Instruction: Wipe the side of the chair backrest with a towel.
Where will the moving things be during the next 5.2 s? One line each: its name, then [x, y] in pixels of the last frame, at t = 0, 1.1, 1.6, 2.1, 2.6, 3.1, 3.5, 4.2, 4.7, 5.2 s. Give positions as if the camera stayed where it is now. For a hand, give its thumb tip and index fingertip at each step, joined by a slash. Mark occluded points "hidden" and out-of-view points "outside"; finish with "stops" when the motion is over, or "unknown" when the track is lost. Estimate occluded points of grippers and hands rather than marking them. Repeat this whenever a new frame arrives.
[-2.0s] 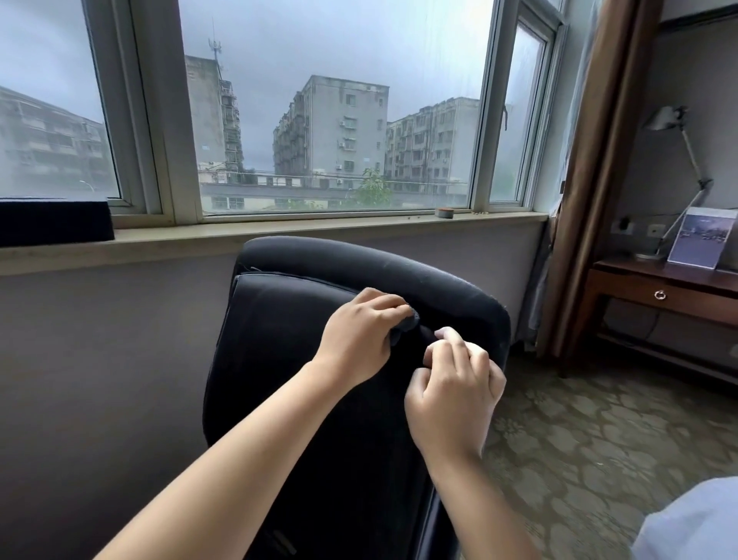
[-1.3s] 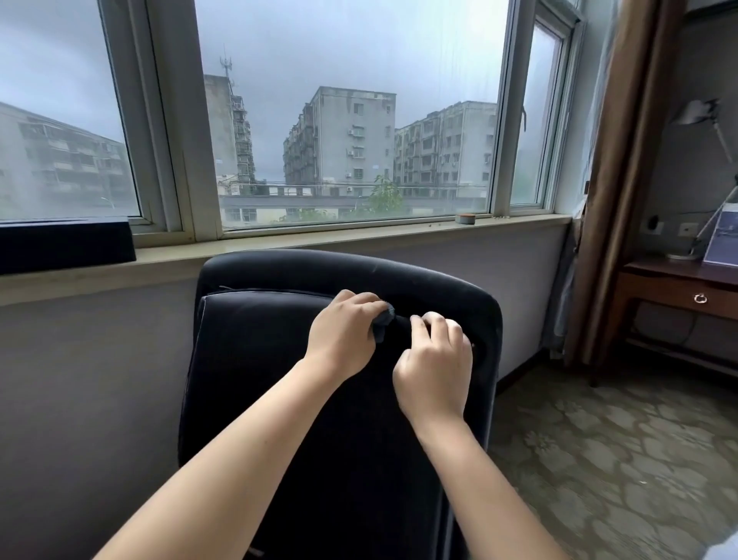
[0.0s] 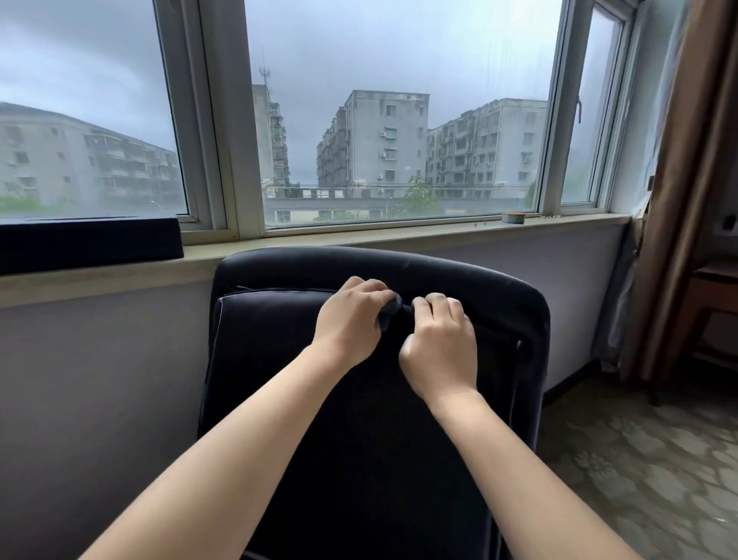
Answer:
small blue-gray towel: [389, 311] [318, 298] [311, 305] [274, 300] [281, 300] [263, 302] [266, 297] [257, 301] stops
black leather office chair: [371, 416] [372, 408] [377, 401] [379, 396] [380, 391] [384, 396] [390, 392] [391, 390] [393, 396] [389, 391]
left hand: [376, 308]/[395, 293] [305, 295]/[320, 279] [299, 300]/[315, 281] [262, 299]/[274, 284] [271, 300]/[284, 284] [252, 303]/[265, 287] [260, 296]/[269, 286] [250, 301]/[259, 291] [245, 299]/[260, 287] [243, 296]/[259, 283]
right hand: [425, 334]/[419, 311] [369, 344]/[370, 310] [341, 335]/[343, 311] [339, 347]/[347, 311] [327, 333]/[330, 313] [293, 318]/[297, 287] [305, 330]/[309, 303] [310, 333]/[312, 311] [308, 327]/[314, 311] [332, 269]/[360, 241]

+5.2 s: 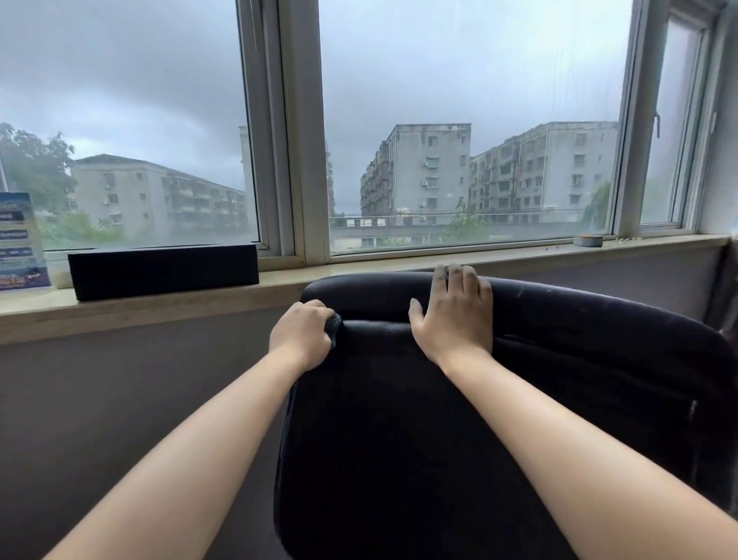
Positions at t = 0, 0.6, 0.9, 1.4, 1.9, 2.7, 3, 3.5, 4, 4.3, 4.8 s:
small blue-gray towel: [333, 328] [290, 328] [222, 345] [101, 376] outside outside outside hidden hidden hidden hidden
black leather office chair: [484, 439] [419, 431] [352, 436] [238, 447] [52, 549] outside outside hidden hidden hidden hidden
left hand: [319, 324]/[334, 310] [272, 329]/[287, 315] [204, 340]/[224, 332] [82, 371]/[110, 357] outside outside outside unknown
right hand: [415, 297]/[444, 266] [362, 289]/[380, 266] [306, 294]/[320, 269] [207, 307]/[221, 276] [38, 343]/[70, 283] outside outside unknown

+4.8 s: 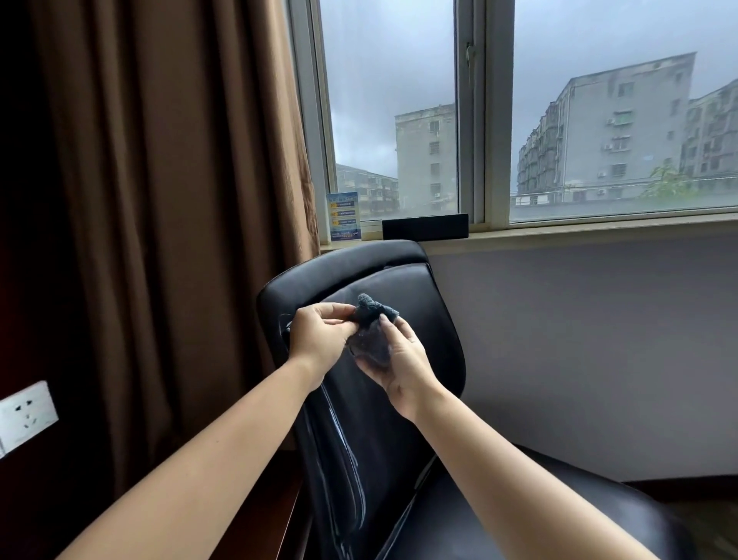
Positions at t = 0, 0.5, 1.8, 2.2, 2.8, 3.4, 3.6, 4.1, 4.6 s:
small blue-gray towel: [371, 327] [354, 333] [310, 339] [298, 357] [322, 341] [297, 354] [292, 362] [289, 354] [301, 352]
black leather office chair: [375, 398] [368, 380] [351, 409] [348, 409] [346, 412] [342, 414] stops
left hand: [357, 327]/[362, 315] [278, 294]/[273, 273] [272, 310]/[288, 296] [265, 307]/[286, 289] [265, 309]/[288, 294] stops
right hand: [375, 318]/[370, 313] [362, 324]/[354, 316] [308, 339]/[307, 319] [296, 365]/[282, 345] [309, 341]/[307, 329] [292, 363]/[288, 341] [286, 369]/[285, 346] [280, 352]/[276, 330] [294, 346]/[289, 342]

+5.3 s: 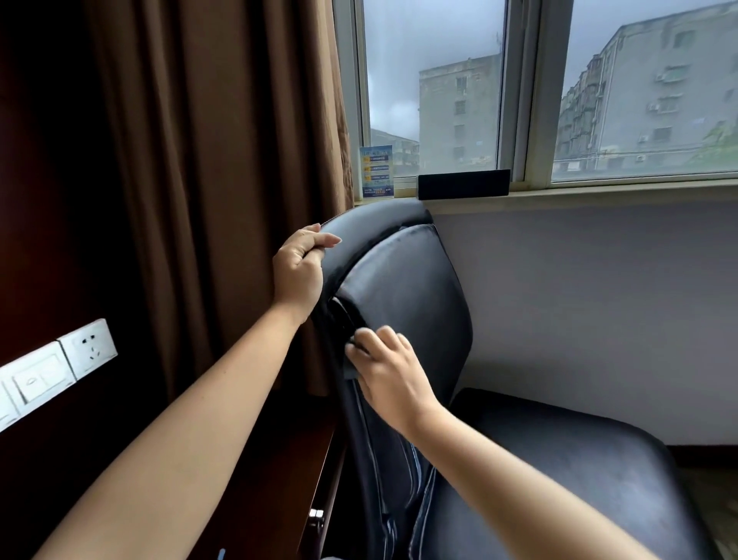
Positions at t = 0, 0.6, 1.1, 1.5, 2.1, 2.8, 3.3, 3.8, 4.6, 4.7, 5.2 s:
small blue-gray towel: [352, 359] [371, 344] [374, 330] [395, 376] [404, 394] [409, 415] [421, 434] [424, 487] [421, 505] [431, 494] [413, 467]
black leather office chair: [398, 358] [396, 354] [402, 355] [403, 349] [400, 350] [402, 351] [400, 350] [396, 349] [393, 339] [394, 340] [399, 349]
left hand: [318, 252]/[339, 236] [324, 256]/[335, 242] [329, 260]/[334, 261] [330, 288]/[345, 289] [345, 308]/[357, 309] [366, 357]/[374, 336] [376, 401]/[386, 382] [383, 390]/[386, 379] [394, 400]/[385, 403] [393, 399]/[384, 402] [386, 369]/[375, 376]
right hand: [359, 367]/[350, 355] [371, 350]/[361, 337] [371, 326]/[364, 317] [393, 373]/[384, 362] [400, 395]/[394, 385] [405, 414]/[401, 402] [417, 433]/[411, 423] [422, 480]/[413, 475] [421, 490]/[414, 489] [432, 480]/[428, 475] [410, 470]/[408, 457]

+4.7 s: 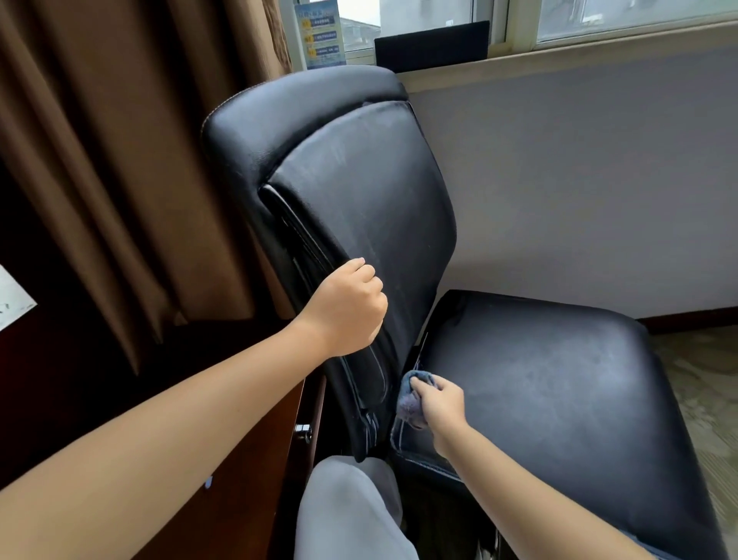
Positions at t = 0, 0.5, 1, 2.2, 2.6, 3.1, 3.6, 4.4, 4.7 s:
small blue-gray towel: [413, 397] [392, 376] [377, 348] [343, 291] [328, 275] [287, 258] [289, 244] [366, 328] [367, 327]
left hand: [363, 311]/[353, 315] [348, 278]/[338, 288] [321, 231]/[325, 243] [285, 212]/[304, 224] [266, 208]/[289, 219] [232, 193]/[275, 185] [244, 195]/[272, 194] [288, 226]/[308, 224] [294, 220]/[315, 224]
right hand: [413, 384]/[408, 380] [389, 379]/[386, 367] [369, 361]/[374, 346] [338, 303]/[340, 285] [322, 283]/[325, 265] [293, 257]/[289, 239] [295, 238]/[287, 241] [384, 360]/[376, 363] [374, 360]/[370, 356]

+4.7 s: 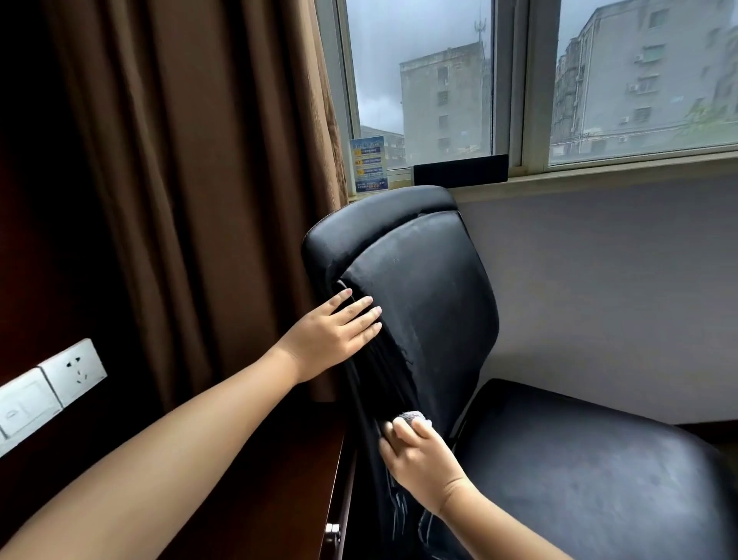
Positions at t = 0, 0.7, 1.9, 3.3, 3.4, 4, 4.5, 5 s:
small blue-gray towel: [409, 420] [397, 475] [434, 535] outside outside outside [469, 553] [470, 522]
black leather office chair: [409, 343] [412, 377] [409, 383] [400, 374] [399, 374] [395, 368] [396, 370] [400, 371]
left hand: [357, 320]/[369, 322] [377, 388]/[393, 382] [406, 445]/[401, 463] [415, 498]/[413, 508] [417, 503]/[415, 513] [420, 520]/[421, 528] [426, 520]/[450, 495] [415, 504]/[441, 478]
right hand: [416, 456]/[412, 451] [399, 471]/[402, 446] [442, 537]/[438, 502] outside outside outside [463, 557]/[466, 530] [466, 517]/[468, 496]

